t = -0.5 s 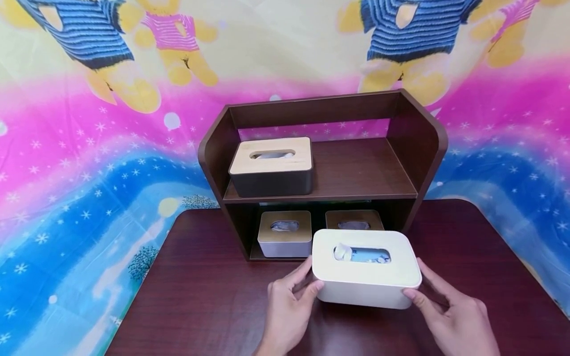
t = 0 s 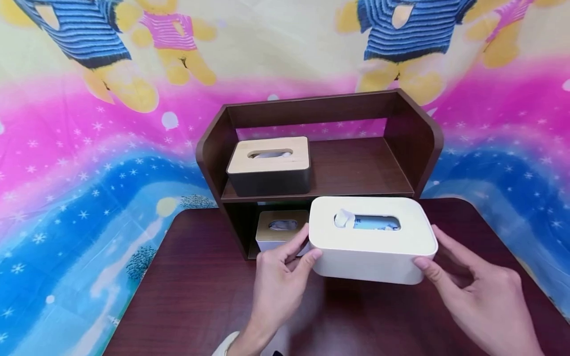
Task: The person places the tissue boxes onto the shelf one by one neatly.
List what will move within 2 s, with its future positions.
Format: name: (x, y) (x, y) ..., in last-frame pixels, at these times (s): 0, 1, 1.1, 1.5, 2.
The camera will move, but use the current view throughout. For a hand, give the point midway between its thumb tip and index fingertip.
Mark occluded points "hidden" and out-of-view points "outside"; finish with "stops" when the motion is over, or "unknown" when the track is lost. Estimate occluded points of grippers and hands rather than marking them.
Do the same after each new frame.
large white tissue box: (371, 237) (381, 185) (376, 182) (357, 172) (360, 162)
left hand: (320, 237) (324, 185) (323, 181) (311, 172) (316, 161)
right hand: (429, 245) (441, 186) (435, 181) (413, 169) (413, 154)

